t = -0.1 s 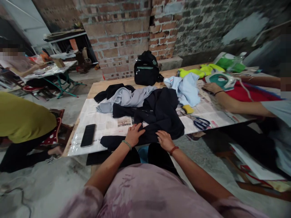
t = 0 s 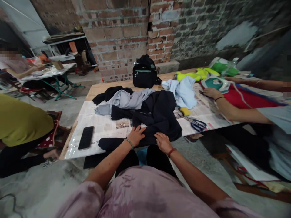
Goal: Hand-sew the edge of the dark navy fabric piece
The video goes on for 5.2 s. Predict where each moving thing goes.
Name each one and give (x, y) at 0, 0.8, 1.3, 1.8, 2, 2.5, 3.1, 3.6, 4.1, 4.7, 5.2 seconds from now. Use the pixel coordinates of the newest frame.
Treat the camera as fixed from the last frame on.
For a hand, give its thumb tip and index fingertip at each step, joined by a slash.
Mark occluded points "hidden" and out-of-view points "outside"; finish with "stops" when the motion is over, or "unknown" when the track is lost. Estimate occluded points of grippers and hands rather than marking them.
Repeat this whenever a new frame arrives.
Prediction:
left hand: (140, 137)/(145, 136) (106, 150)/(108, 148) (101, 140)/(106, 133) (105, 136)/(113, 133) (103, 129)/(108, 126) (111, 132)/(114, 128) (105, 143)/(106, 141) (106, 144)/(110, 144) unknown
right hand: (157, 139)/(154, 135) (156, 142)/(154, 135) (150, 142)/(145, 140) (155, 133)/(157, 132) (154, 140)/(157, 139) (155, 144)/(158, 144) (155, 142)/(156, 141) (153, 143)/(154, 143) (153, 144)/(154, 144) (154, 144)/(154, 144) (155, 141)/(154, 141)

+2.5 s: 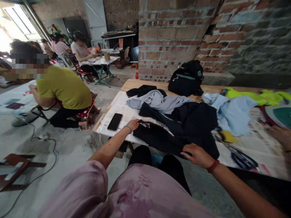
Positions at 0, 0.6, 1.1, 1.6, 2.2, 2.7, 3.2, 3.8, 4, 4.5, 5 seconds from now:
dark navy garment: (181, 129) (184, 128) (184, 131) (184, 132) (184, 133) (183, 130) (187, 129) (189, 128) (189, 129) (185, 127) (190, 101)
left hand: (138, 123)/(140, 121) (131, 131)/(132, 129) (132, 131)/(133, 133) unknown
right hand: (182, 152)/(184, 154) (181, 150)/(181, 150) (177, 151)/(177, 151) (178, 152)/(177, 152) (178, 152)/(178, 152) (181, 150)/(178, 149) (183, 147)/(179, 141) (186, 145)/(183, 143) (184, 145)/(181, 142) (189, 135)/(187, 135) (230, 76)/(228, 78)

